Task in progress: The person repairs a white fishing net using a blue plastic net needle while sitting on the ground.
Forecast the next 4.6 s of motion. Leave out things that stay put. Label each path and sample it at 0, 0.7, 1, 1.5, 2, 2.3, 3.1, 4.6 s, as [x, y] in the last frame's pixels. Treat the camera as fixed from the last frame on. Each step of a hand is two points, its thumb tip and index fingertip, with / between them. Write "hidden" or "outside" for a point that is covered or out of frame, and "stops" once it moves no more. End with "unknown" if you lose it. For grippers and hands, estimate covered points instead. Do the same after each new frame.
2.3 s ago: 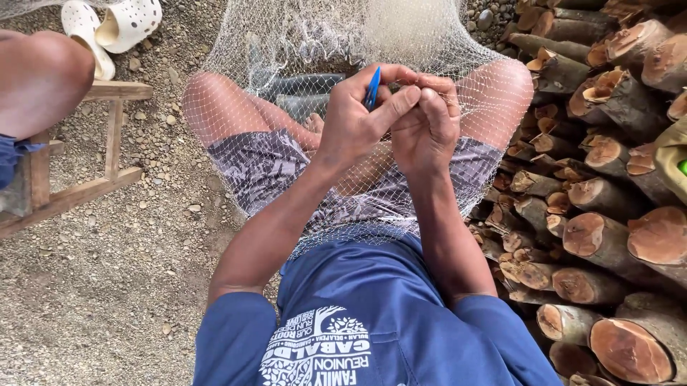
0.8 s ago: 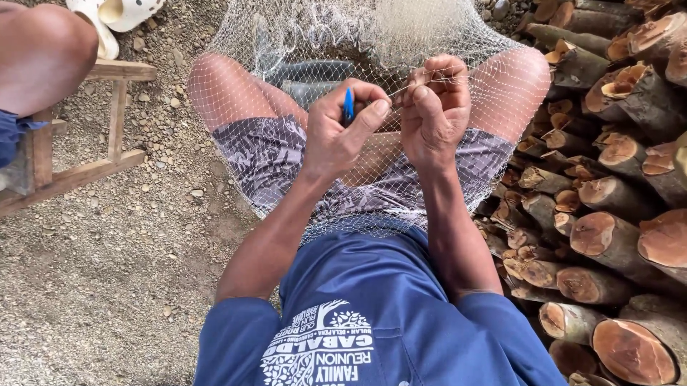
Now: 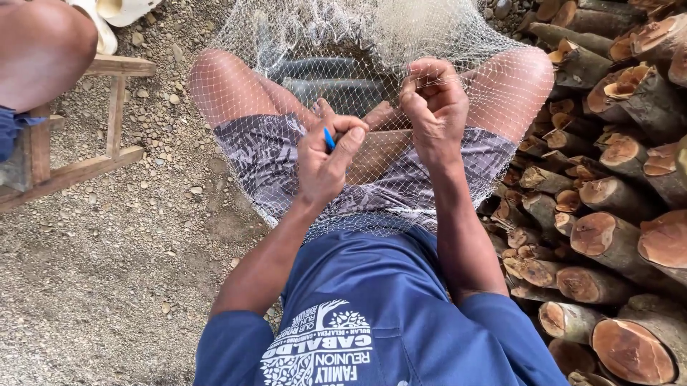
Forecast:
blue plastic net needle: [331, 143] [342, 142] [362, 152] [380, 209] [390, 220] [394, 209] [420, 92] [377, 65]
white fishing net: [365, 102] [369, 103] [376, 105] [369, 108] [389, 108] [389, 106] [382, 100] [381, 105]
left hand: [359, 131]/[364, 134] [373, 128]/[379, 126] [397, 145]/[404, 144] [403, 195]/[421, 185] [406, 206]/[433, 191] [420, 211]/[434, 180] [439, 106]/[455, 96] [420, 99]/[415, 102]
right hand: [401, 88]/[412, 72] [443, 115]/[440, 108] [466, 144]/[462, 136] [445, 148]/[445, 143] [448, 143]/[446, 136] [448, 138]/[454, 130] [461, 124]/[459, 116] [430, 101]/[436, 94]

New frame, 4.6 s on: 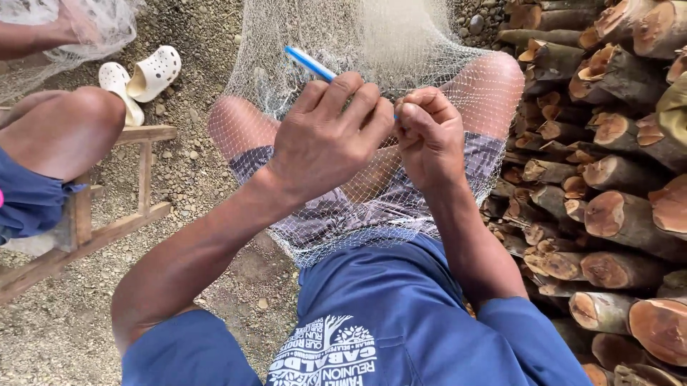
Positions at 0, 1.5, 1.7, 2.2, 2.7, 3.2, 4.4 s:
blue plastic net needle: [341, 81] [311, 205] [275, 174] [198, 71] [185, 79] [319, 234] [377, 130]
white fishing net: [363, 120] [349, 120] [351, 119] [351, 117] [347, 119] [352, 122] [353, 122]
left hand: [383, 102]/[380, 106] [340, 235]/[343, 236] [292, 200]/[296, 193] [191, 85]/[197, 67] [171, 86]/[175, 70] [320, 237]/[336, 240] [372, 129]/[388, 119]
right hand: [405, 108]/[410, 102] [410, 124]/[409, 115] [410, 122]/[407, 112] [414, 123]/[415, 118] [423, 130]/[421, 126] [419, 151]/[425, 140] [453, 126]/[466, 117]

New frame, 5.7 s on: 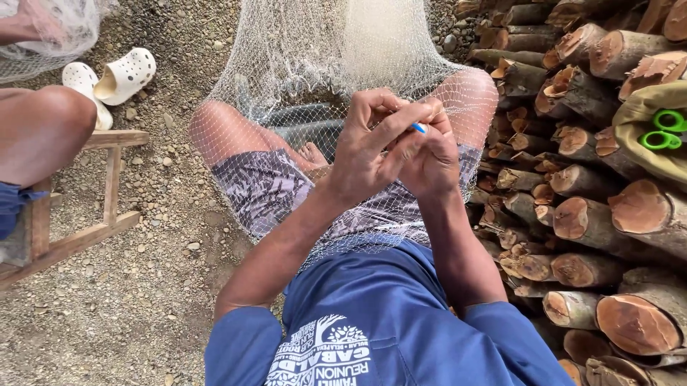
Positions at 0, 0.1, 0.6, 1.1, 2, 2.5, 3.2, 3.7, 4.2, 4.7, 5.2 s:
blue plastic net needle: [404, 118] [397, 117] [362, 262] [434, 223] [369, 141] [353, 126] [372, 130] [350, 186] [346, 141] [353, 125] [353, 122]
left hand: [417, 135]/[420, 108] [408, 135]/[417, 115] [371, 254]/[396, 252] [446, 225]/[461, 212] [366, 148]/[378, 139] [381, 126]/[391, 120] [406, 136]/[414, 127] [373, 210]/[382, 193] [367, 136]/[368, 118] [377, 113]/[380, 117] [372, 113]/[377, 118]
right hand: [418, 124]/[426, 118] [413, 128]/[423, 121] [412, 123]/[423, 116] [405, 132]/[418, 126] [441, 120]/[424, 126] [435, 115]/[423, 123] [406, 111]/[402, 119] [414, 117]/[406, 122] [405, 126]/[412, 122] [401, 122]/[412, 118] [402, 117]/[409, 112]

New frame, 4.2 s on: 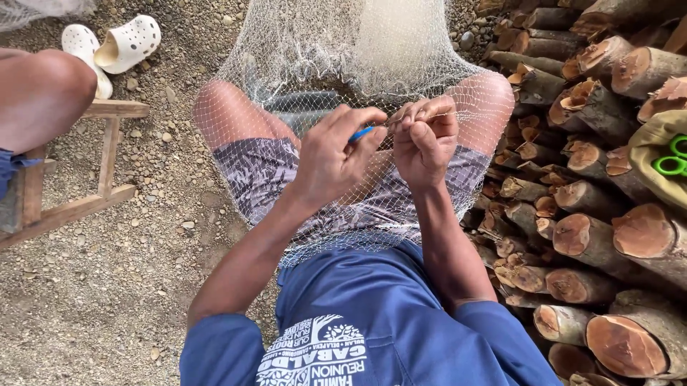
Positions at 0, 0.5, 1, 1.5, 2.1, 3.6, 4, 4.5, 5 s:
blue plastic net needle: [360, 135] [368, 119] [369, 116] [364, 124] [368, 126] [357, 114] [354, 139] [305, 173] [328, 192]
left hand: [383, 132]/[385, 114] [395, 109]/[397, 113] [390, 108]/[394, 114] [358, 126]/[381, 116] [380, 119]/[389, 116] [360, 120]/[374, 113] [330, 155]/[347, 142] [286, 183]/[301, 172] [324, 199]/[343, 193]
right hand: [420, 125]/[427, 120] [418, 119]/[428, 116] [418, 114]/[426, 110] [421, 121]/[431, 116] [427, 125]/[435, 118] [426, 120]/[423, 115] [423, 126]/[428, 122] [416, 130]/[423, 125] [408, 134]/[420, 126]

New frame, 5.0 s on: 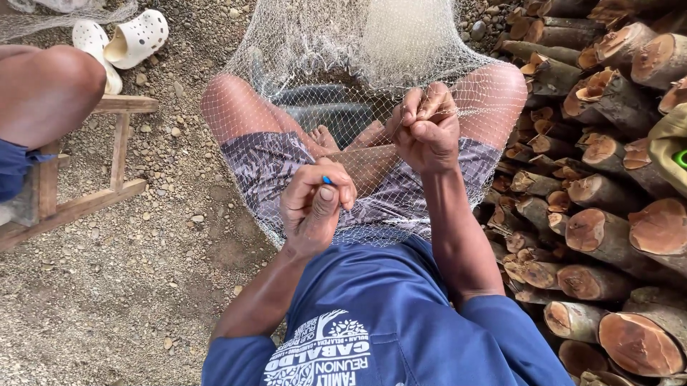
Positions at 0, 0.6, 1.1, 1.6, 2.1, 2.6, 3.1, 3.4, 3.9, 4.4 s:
blue plastic net needle: [331, 186] [339, 187] [332, 187] [309, 176] [304, 217] [426, 267] [369, 129] [380, 121] [420, 126] [407, 197]
white fishing net: [360, 114] [361, 115] [359, 114] [359, 119] [363, 126] [362, 122] [367, 117] [370, 120] [384, 114] [381, 122]
left hand: [327, 192]/[346, 186] [338, 187]/[354, 184] [330, 173]/[344, 169] [293, 165]/[310, 158] [299, 230]/[318, 221] [439, 278]/[456, 272] [401, 136]/[408, 129] [414, 131]/[416, 122] [454, 162]/[463, 135] [426, 215]/[451, 218]
right hand: [413, 126]/[426, 118] [396, 133]/[415, 125] [406, 133]/[420, 119] [441, 144]/[455, 135] [433, 156]/[450, 146] [446, 148]/[470, 137] [433, 142]/[452, 130] [427, 142]/[445, 128] [424, 129]/[437, 123] [401, 124]/[422, 116]

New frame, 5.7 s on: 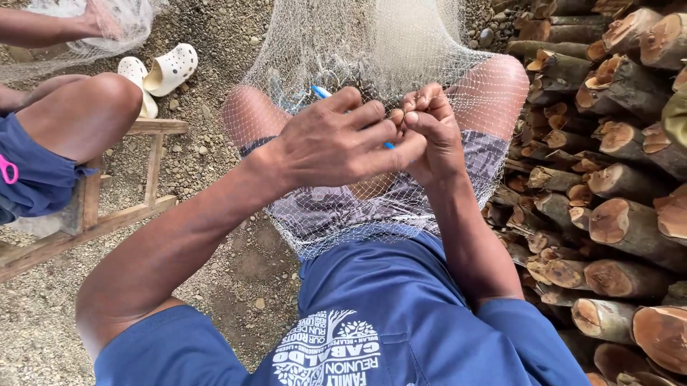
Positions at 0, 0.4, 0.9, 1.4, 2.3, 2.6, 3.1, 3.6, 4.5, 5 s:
blue plastic net needle: [353, 118] [368, 100] [363, 74] [369, 81] [382, 79] [385, 81] [374, 42] [349, 0] [289, 163] [321, 158]
white fishing net: [372, 117] [373, 117] [375, 115] [379, 114] [380, 114] [384, 113] [384, 113] [386, 115] [382, 119] [375, 117]
left hand: [400, 144]/[405, 142] [398, 117]/[407, 120] [398, 88]/[402, 94] [385, 97]/[406, 98] [409, 95]/[418, 96] [401, 101]/[414, 101] [356, 42]/[365, 33] outside [270, 151]/[288, 150] [310, 146]/[324, 145]
right hand: [407, 115]/[424, 105] [411, 121]/[427, 107] [421, 124]/[432, 108] [425, 114]/[440, 103] [427, 128]/[443, 116] [429, 121]/[446, 110] [425, 124]/[442, 113] [420, 127]/[438, 118] [440, 117]/[456, 109] [465, 110]/[475, 103]

